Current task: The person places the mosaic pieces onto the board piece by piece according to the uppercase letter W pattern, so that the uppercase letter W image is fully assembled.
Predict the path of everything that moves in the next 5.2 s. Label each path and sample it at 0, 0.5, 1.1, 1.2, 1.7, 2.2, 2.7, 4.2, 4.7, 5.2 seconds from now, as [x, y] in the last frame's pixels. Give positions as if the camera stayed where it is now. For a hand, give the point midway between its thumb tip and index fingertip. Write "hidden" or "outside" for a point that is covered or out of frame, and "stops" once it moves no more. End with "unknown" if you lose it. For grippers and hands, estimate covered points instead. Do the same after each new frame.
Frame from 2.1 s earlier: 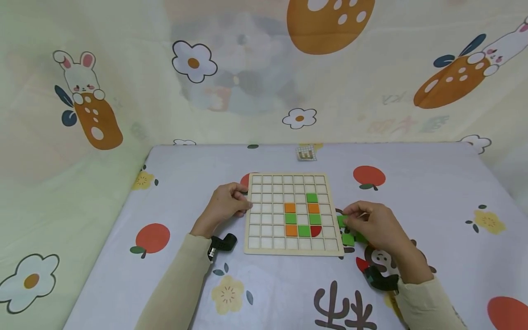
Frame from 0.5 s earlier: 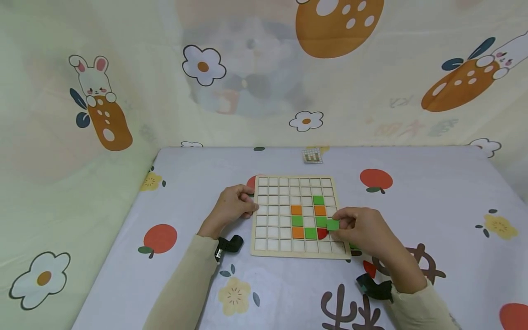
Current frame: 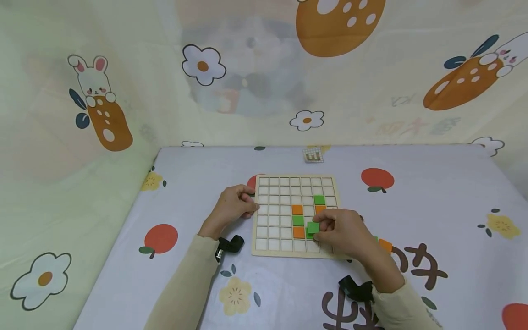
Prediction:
green square tile: [314, 228] [296, 229] [289, 230] stops
right hand: [321, 228] [306, 230] [299, 231] [298, 231] [296, 232] [296, 232] [296, 232] [320, 226] [356, 236] [360, 241]

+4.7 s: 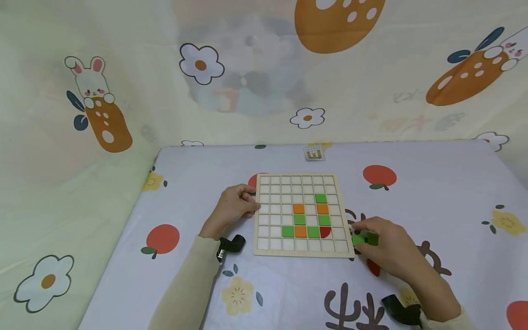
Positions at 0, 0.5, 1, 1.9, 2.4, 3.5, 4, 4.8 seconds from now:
green square tile: [358, 240] [358, 240] [359, 240] [348, 231] [319, 215] [286, 199] [280, 197] [276, 198]
right hand: [358, 235] [362, 240] [359, 238] [353, 231] [325, 215] [295, 198] [289, 196] [285, 197]

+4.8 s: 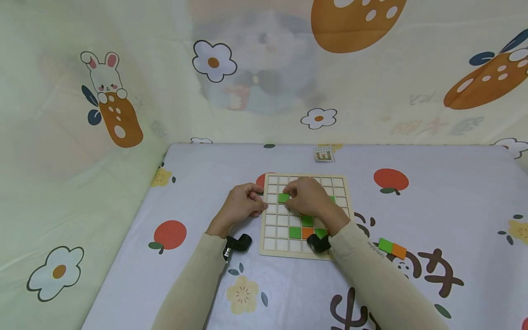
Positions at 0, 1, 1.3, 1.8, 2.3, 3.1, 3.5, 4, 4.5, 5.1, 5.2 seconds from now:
orange square tile: [399, 251] [399, 251] [399, 251] [399, 251] [399, 251] [399, 251] [400, 251] [401, 251] [400, 254] [388, 254] [385, 255]
right hand: [293, 198] [292, 198] [292, 198] [295, 197] [300, 197] [324, 199] [369, 217] [400, 248] [403, 253] [393, 251] [392, 253]

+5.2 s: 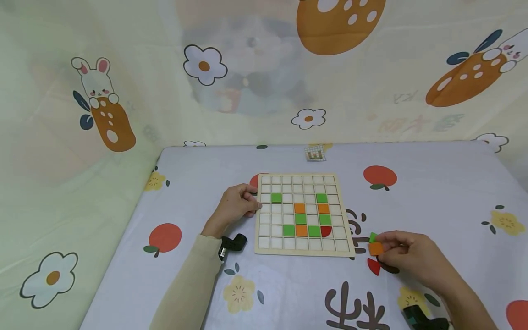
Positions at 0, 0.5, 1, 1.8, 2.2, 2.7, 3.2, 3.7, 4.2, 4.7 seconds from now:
orange square tile: [375, 248] [368, 250] [366, 252] [357, 247] [347, 239] [315, 219] [293, 209] [283, 206] [279, 206] [277, 206]
right hand: [382, 246] [371, 250] [368, 252] [360, 246] [352, 240] [322, 220] [302, 210] [293, 206] [288, 206] [285, 207]

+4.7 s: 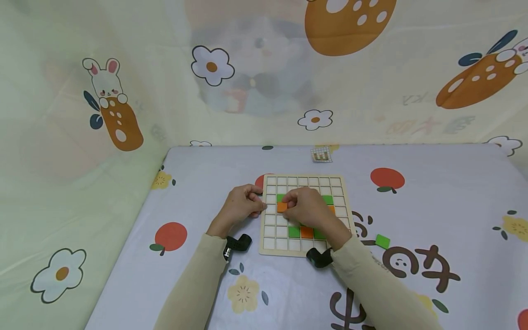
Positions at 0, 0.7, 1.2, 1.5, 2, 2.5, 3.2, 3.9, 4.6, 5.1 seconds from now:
green square tile: [383, 241] [383, 241] [383, 241] [383, 241] [383, 241] [383, 241] [383, 241] [382, 241] [378, 243] [370, 241]
right hand: [291, 208] [291, 209] [291, 208] [291, 208] [292, 209] [290, 210] [334, 213] [387, 234] [383, 242] [374, 236]

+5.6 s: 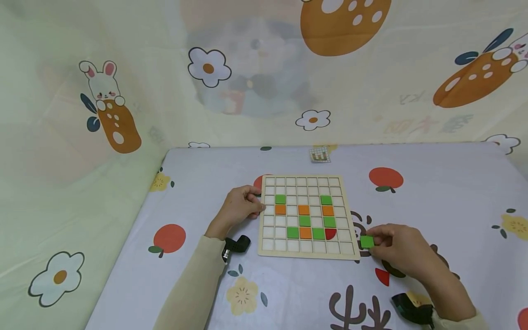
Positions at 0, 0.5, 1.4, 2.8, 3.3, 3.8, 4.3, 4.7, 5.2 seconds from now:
green square tile: [367, 242] [349, 229] [303, 215] [281, 217] stops
right hand: [374, 241] [354, 230] [310, 215] [290, 218] [290, 218] [290, 219] [289, 219] [289, 220] [291, 215]

